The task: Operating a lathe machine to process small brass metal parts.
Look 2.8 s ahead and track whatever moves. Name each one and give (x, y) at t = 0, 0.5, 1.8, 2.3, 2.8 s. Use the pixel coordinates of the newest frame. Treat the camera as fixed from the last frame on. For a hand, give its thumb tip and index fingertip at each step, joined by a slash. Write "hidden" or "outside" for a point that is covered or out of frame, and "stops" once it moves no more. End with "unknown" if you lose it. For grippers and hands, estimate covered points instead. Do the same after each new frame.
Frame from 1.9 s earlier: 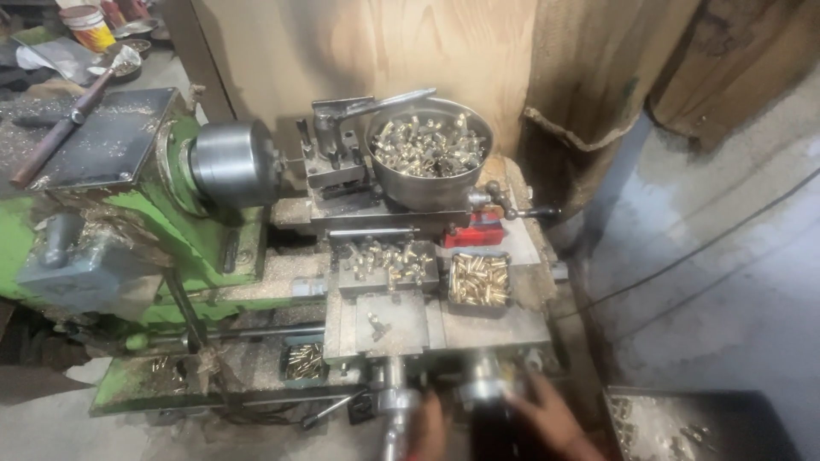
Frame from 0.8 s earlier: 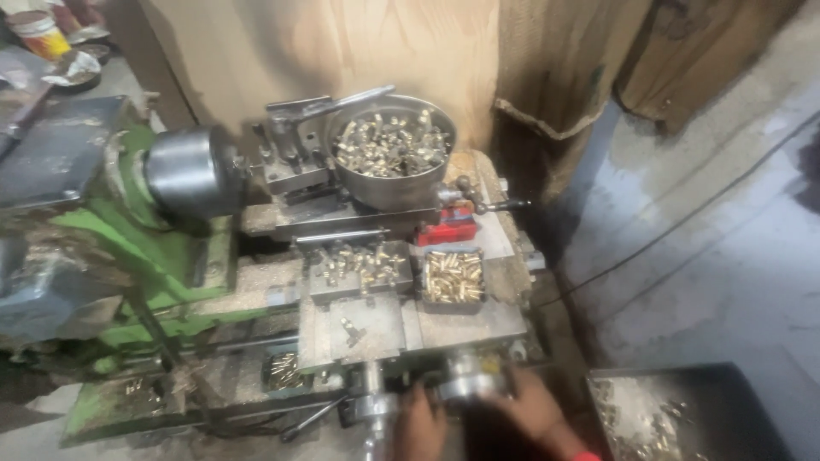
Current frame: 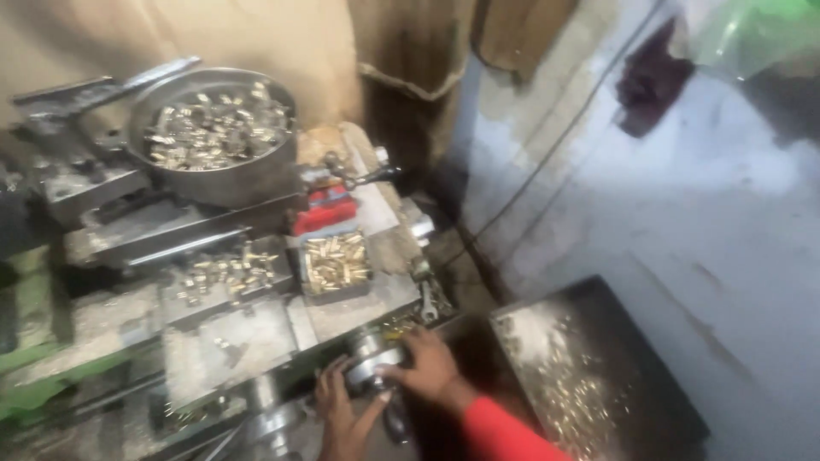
left hand: (382, 395)/(349, 360) (360, 403)/(331, 374) (353, 398)/(340, 379) unknown
right hand: (379, 371)/(398, 333) (388, 364)/(410, 325) (396, 372)/(400, 337) (359, 389)/(384, 375) (360, 397)/(377, 402)

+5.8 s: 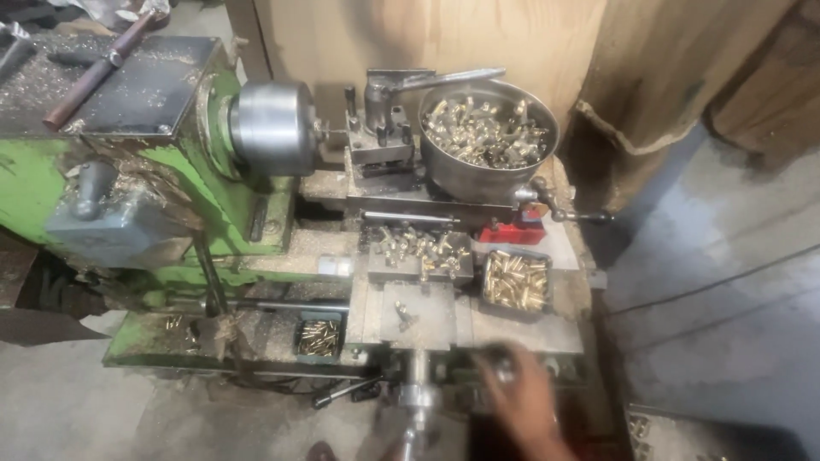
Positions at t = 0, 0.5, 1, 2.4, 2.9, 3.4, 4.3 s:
steel carriage handwheel: (505, 380) (525, 401) (514, 392) stops
small brass fitting: (405, 316) (452, 328) hidden hidden hidden hidden hidden
right hand: (476, 363)/(487, 350) (448, 337)/(448, 328) (532, 380)/(529, 350) unknown

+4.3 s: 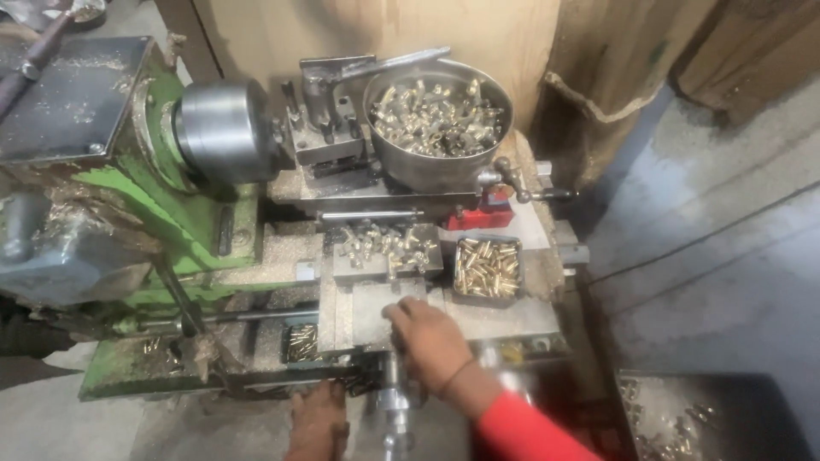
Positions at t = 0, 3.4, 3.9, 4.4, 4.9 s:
round steel lathe chuck: (227, 132) (218, 133) (219, 144) (203, 136) (227, 136)
small brass fitting: (395, 315) (412, 329) (412, 329) hidden hidden
left hand: (334, 426)/(335, 391) (252, 107)/(208, 85) (248, 85)/(226, 113) (257, 168)/(197, 120) (215, 194)/(190, 162)

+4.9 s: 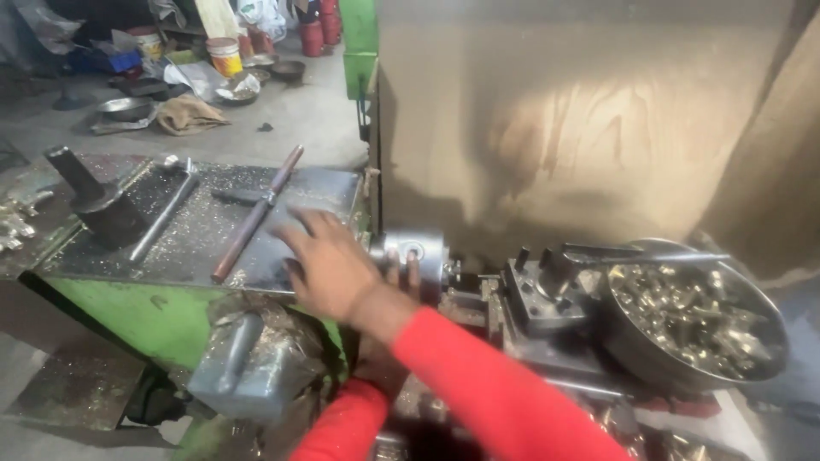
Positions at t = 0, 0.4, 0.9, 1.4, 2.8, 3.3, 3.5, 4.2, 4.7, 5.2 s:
T-handle chuck key: (269, 199) (287, 212) (409, 216) (409, 217) (390, 222) (391, 218) (391, 218) (391, 221) (399, 223) (400, 226)
small brass fitting: hidden hidden hidden hidden outside outside outside (510, 425) (459, 283) (458, 276)
small brass fitting: (454, 270) (454, 270) (454, 270) (454, 270) (454, 270) (466, 271) (463, 324) hidden hidden hidden
left hand: (381, 313)/(368, 279) (404, 310)/(396, 264) (401, 335)/(396, 277) (416, 228)/(375, 235) (409, 217)/(407, 193) (467, 286)/(457, 253) (477, 355)/(471, 310) (416, 222)/(417, 178) (414, 222)/(401, 188) (416, 218)/(402, 192)
right hand: (289, 270)/(279, 243) (260, 248)/(258, 212) (405, 229)/(410, 219) (414, 239)/(419, 206) outside outside outside (511, 434)/(510, 407) (467, 288)/(466, 279) (459, 275)/(456, 272)

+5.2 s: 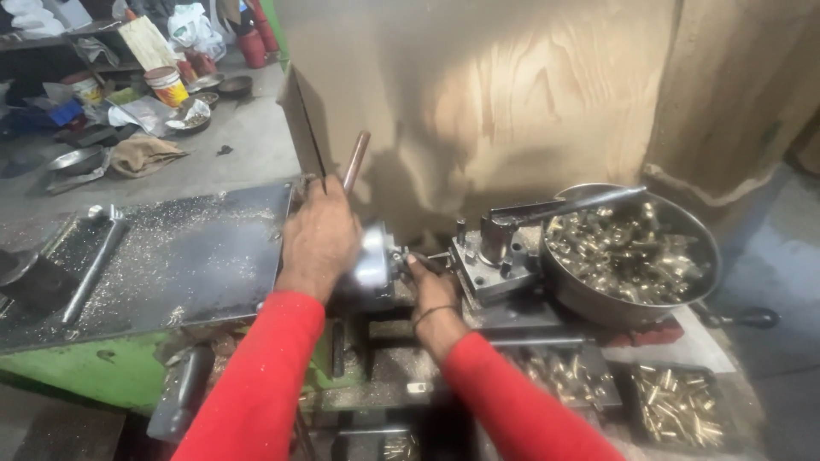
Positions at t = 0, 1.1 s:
left hand: (348, 213)/(330, 189) (327, 239)/(310, 230)
right hand: (411, 258)/(408, 255) (375, 241)/(389, 202)

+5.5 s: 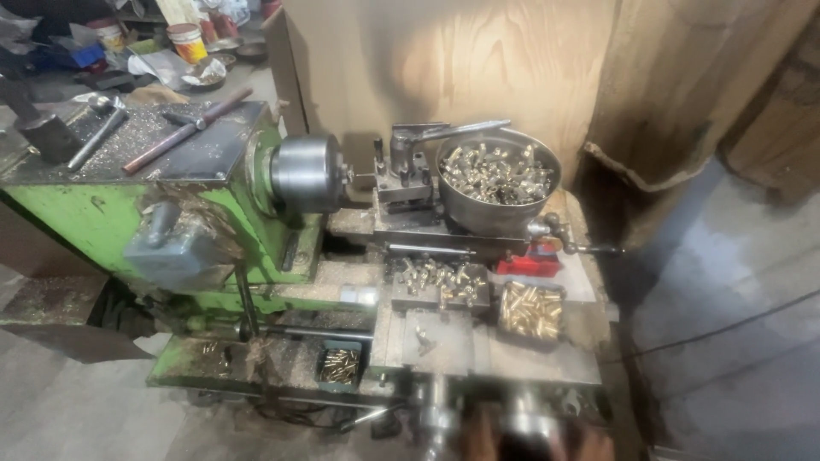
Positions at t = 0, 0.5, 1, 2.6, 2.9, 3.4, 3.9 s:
steel carriage handwheel: hidden (528, 428) (519, 419) (515, 414) stops

